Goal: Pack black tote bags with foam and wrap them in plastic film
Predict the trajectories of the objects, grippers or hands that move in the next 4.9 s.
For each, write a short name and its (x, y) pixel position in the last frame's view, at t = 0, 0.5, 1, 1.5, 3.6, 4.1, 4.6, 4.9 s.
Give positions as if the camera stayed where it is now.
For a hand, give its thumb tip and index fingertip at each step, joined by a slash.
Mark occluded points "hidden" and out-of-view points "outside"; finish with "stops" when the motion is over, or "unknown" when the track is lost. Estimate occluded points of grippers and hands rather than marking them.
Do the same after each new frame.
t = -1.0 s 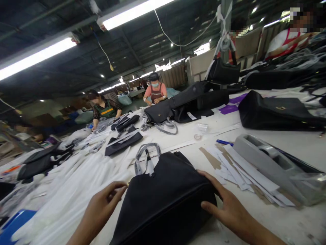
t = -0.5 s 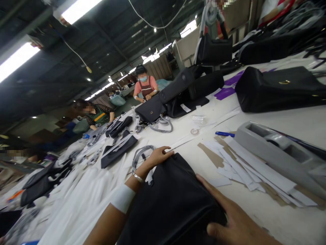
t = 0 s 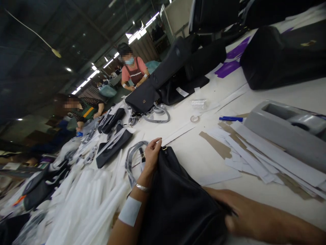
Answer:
black tote bag: (176, 206) (172, 208) (169, 208) (173, 217) hidden hidden (164, 224) (176, 238)
left hand: (162, 140)/(162, 138) (150, 138)/(153, 137) (152, 143)/(160, 143) (161, 145)/(166, 153) unknown
right hand: (220, 220)/(189, 189) (171, 173)/(163, 162) (165, 175)/(154, 169) (215, 206)/(199, 198) unknown

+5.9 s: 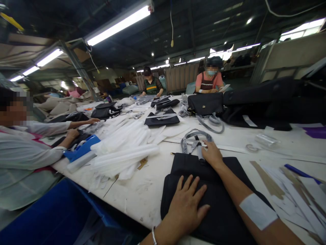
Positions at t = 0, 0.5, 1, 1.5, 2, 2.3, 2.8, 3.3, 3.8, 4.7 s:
black tote bag: (211, 194) (211, 187) (214, 185) (226, 195) (226, 195) (226, 195) (226, 195) (226, 195) (228, 205) (222, 211)
white foam roll: (126, 154) (126, 154) (138, 151) (168, 115) (215, 139) (242, 134) (220, 139) (232, 178) (255, 188) hidden
left hand: (211, 209)/(208, 186) (182, 175)/(185, 167) (135, 153)/(136, 149) (160, 117)/(157, 108) (167, 146)/(172, 138) (148, 143)/(148, 131) (183, 151)/(185, 144) (205, 174)/(210, 172) (215, 193)/(208, 181) (179, 185)/(178, 173)
right hand: (203, 146)/(202, 141) (188, 152)/(184, 149) (189, 152)/(184, 150) (188, 150)/(185, 144) (215, 134)/(211, 136) (227, 131)/(223, 132) (235, 129)/(230, 127) (273, 125)/(289, 117) (233, 125)/(228, 117) (245, 194)/(241, 181)

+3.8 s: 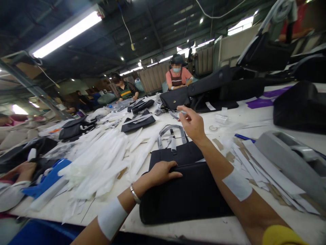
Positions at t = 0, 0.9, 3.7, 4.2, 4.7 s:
black tote bag: (182, 182) (177, 188) (172, 172) (163, 167) (174, 183)
left hand: (182, 176)/(179, 167) (153, 180)/(152, 170) (173, 173)/(170, 156) (182, 156)/(181, 148) unknown
right hand: (181, 114)/(177, 108) (203, 168)/(202, 159) unknown

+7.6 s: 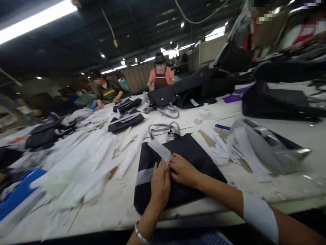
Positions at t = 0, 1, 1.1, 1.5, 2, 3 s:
left hand: (170, 168)/(170, 159) (174, 173)/(175, 164) (174, 173)/(175, 164) (174, 173)/(176, 164) (172, 172)/(175, 163) (171, 173)/(175, 165)
right hand: (169, 172)/(162, 166) (229, 137)/(223, 140) (233, 137)/(226, 138) (221, 151)/(219, 161) (210, 151)/(214, 161) (260, 127)/(259, 128)

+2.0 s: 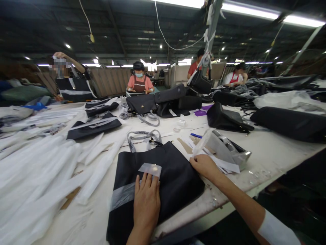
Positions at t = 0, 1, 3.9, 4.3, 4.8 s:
translucent wrapping strip: (134, 188) (136, 186) (143, 184) (149, 185) (155, 180)
right hand: (190, 157)/(193, 167) (225, 136)/(224, 137) (146, 195)/(145, 172) (163, 192)/(152, 181) (155, 219)/(148, 190)

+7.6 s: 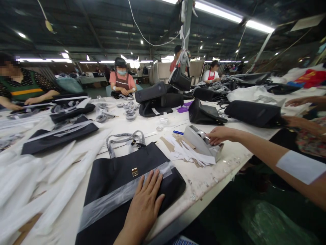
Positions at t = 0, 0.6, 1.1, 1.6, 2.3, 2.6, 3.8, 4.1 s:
piece of clear tape: (208, 141) (227, 141) (226, 159) (186, 178) (161, 169) (163, 169) hidden hidden
right hand: (205, 132)/(208, 140) (228, 132)/(228, 140) (226, 154)/(227, 159) (188, 177)/(187, 178) (161, 169)/(166, 167) (164, 168)/(169, 164) (179, 168)/(173, 161) (215, 137)/(215, 138)

